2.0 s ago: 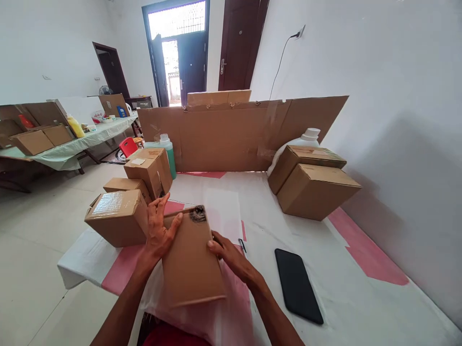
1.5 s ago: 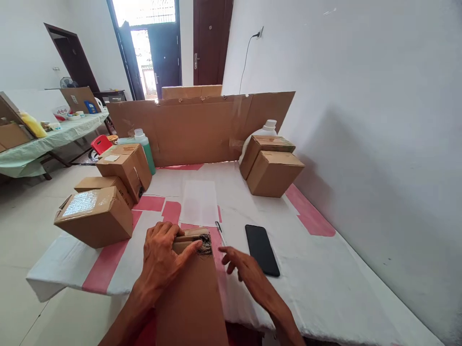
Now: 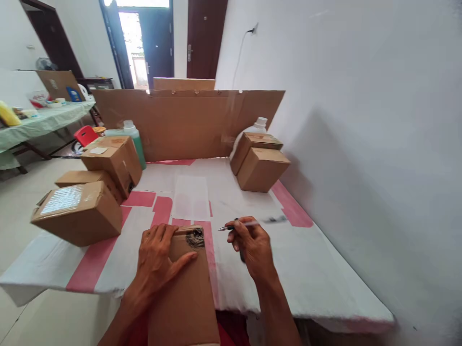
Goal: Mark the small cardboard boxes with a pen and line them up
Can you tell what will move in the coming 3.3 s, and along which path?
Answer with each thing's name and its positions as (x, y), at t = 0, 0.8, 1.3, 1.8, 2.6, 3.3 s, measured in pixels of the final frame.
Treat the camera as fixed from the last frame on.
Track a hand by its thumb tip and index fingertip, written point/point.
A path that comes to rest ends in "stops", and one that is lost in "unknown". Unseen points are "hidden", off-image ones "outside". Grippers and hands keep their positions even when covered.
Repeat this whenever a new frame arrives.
pen with a black grip: (251, 224) (220, 237) stops
black smartphone: hidden (248, 238) (253, 245) (193, 285) (211, 269) (221, 274)
left hand: (194, 249)/(180, 232) (191, 246)/(177, 228) (190, 250)/(179, 231) (171, 252)/(176, 252) (179, 247)/(176, 233) (182, 244)/(175, 230)
right hand: (230, 221)/(230, 229) (241, 246)/(257, 241) (249, 247)/(241, 236) (212, 255)/(168, 280) (226, 250)/(196, 255) (235, 253)/(202, 256)

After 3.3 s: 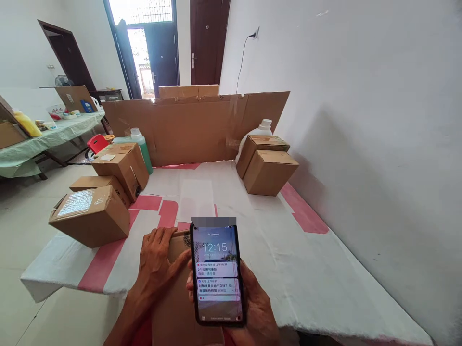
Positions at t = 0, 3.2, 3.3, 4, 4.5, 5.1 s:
cardboard box with a dark scuffed corner: (177, 293) (286, 188) stops
cardboard box with a shiny taped label: (91, 214) (91, 214) (91, 214) (119, 229) (162, 223) (169, 227)
black smartphone: (217, 273) hidden hidden (254, 252) stops
left hand: (185, 247)/(178, 233) (137, 225)/(115, 214) (111, 225)/(81, 218) (106, 255)/(121, 245) (127, 245)/(144, 234) (154, 227)/(152, 209)
right hand: (235, 255)/(203, 259) (231, 218)/(233, 215) (231, 218)/(233, 215) (151, 268)/(146, 242) (187, 237)/(185, 218) (198, 226)/(192, 217)

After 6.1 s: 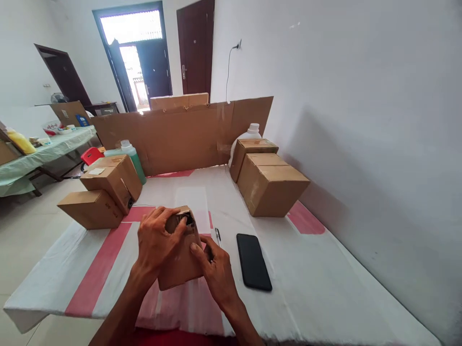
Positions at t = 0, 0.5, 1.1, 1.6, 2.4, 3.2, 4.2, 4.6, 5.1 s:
cardboard box with a shiny taped label: (179, 250) (178, 252) (174, 245) (174, 252) (177, 252) (175, 254) (164, 252) (160, 247) (163, 247)
pen with a black grip: (218, 235) (218, 244) (227, 231) (220, 233) (257, 230) hidden hidden hidden hidden
black smartphone: (253, 260) (253, 260) (253, 260) (253, 260) (253, 260) (249, 258) (198, 285) (189, 282) (192, 281)
left hand: (181, 217)/(181, 212) (181, 220)/(177, 215) (196, 238)/(179, 204) (198, 246)/(185, 215) (204, 250)/(185, 215) (199, 251)/(180, 215) (181, 246)/(182, 225) (178, 253)/(186, 239) (177, 251)/(185, 230)
right hand: (192, 242)/(192, 239) (215, 252)/(220, 253) (214, 224)/(216, 224) (200, 227)/(197, 228) (236, 222)/(233, 227) (242, 262)/(256, 258) (211, 249)/(168, 272) (199, 252)/(165, 267) (202, 254)/(170, 263)

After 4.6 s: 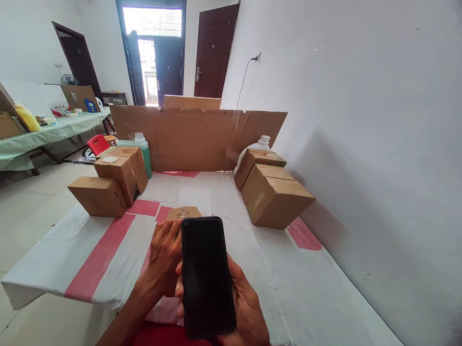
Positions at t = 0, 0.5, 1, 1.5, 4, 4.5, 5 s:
cardboard box with a shiny taped label: (178, 240) (181, 241) (187, 247) (182, 221) (291, 223) stops
flat cardboard box with a white sticker and dark ring: (98, 196) (98, 196) (98, 196) (98, 196) (98, 196) (96, 199) (132, 207)
black smartphone: (207, 277) (212, 275) (232, 250) (226, 251) stops
left hand: (191, 249)/(201, 236) (190, 246)/(200, 228) (198, 239)/(187, 210) (196, 212)/(185, 191) (258, 243)/(246, 217) (83, 192)/(75, 190) (115, 221)/(133, 220)
right hand: (219, 249)/(187, 259) (223, 252)/(192, 257) (250, 237)/(217, 235) (232, 240)/(233, 253) unknown

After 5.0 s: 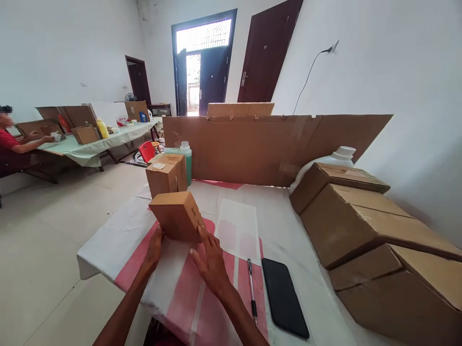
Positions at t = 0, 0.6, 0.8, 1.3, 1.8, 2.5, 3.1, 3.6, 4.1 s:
flat cardboard box with a white sticker and dark ring: (178, 216) (221, 249) (237, 255) (237, 222) (233, 279) (231, 314) (247, 329) (239, 323) (233, 320)
pen with a black grip: (252, 291) (252, 291) (252, 291) (252, 291) (252, 291) (294, 307) (334, 323) (332, 290) (251, 257)
left hand: (160, 224)/(173, 225) (175, 250)/(187, 245) (203, 268)/(202, 240) (216, 227)/(206, 201) (206, 254)/(202, 231) (209, 289)/(193, 248) (227, 311)/(213, 266) (218, 302)/(206, 264) (210, 296)/(198, 266)
right hand: (194, 250)/(198, 227) (239, 265)/(241, 242) (264, 260)/(255, 243) (256, 228)/(243, 217) (257, 261)/(239, 264) (255, 304)/(254, 307) (287, 295)/(282, 293) (291, 276)/(287, 283) unknown

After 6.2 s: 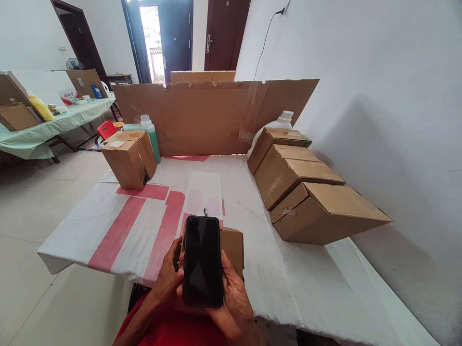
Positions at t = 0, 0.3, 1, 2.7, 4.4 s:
flat cardboard box with a white sticker and dark ring: hidden (230, 250) (195, 254) (236, 229) (170, 184)
black smartphone: (203, 261) (206, 262) hidden hidden (233, 226)

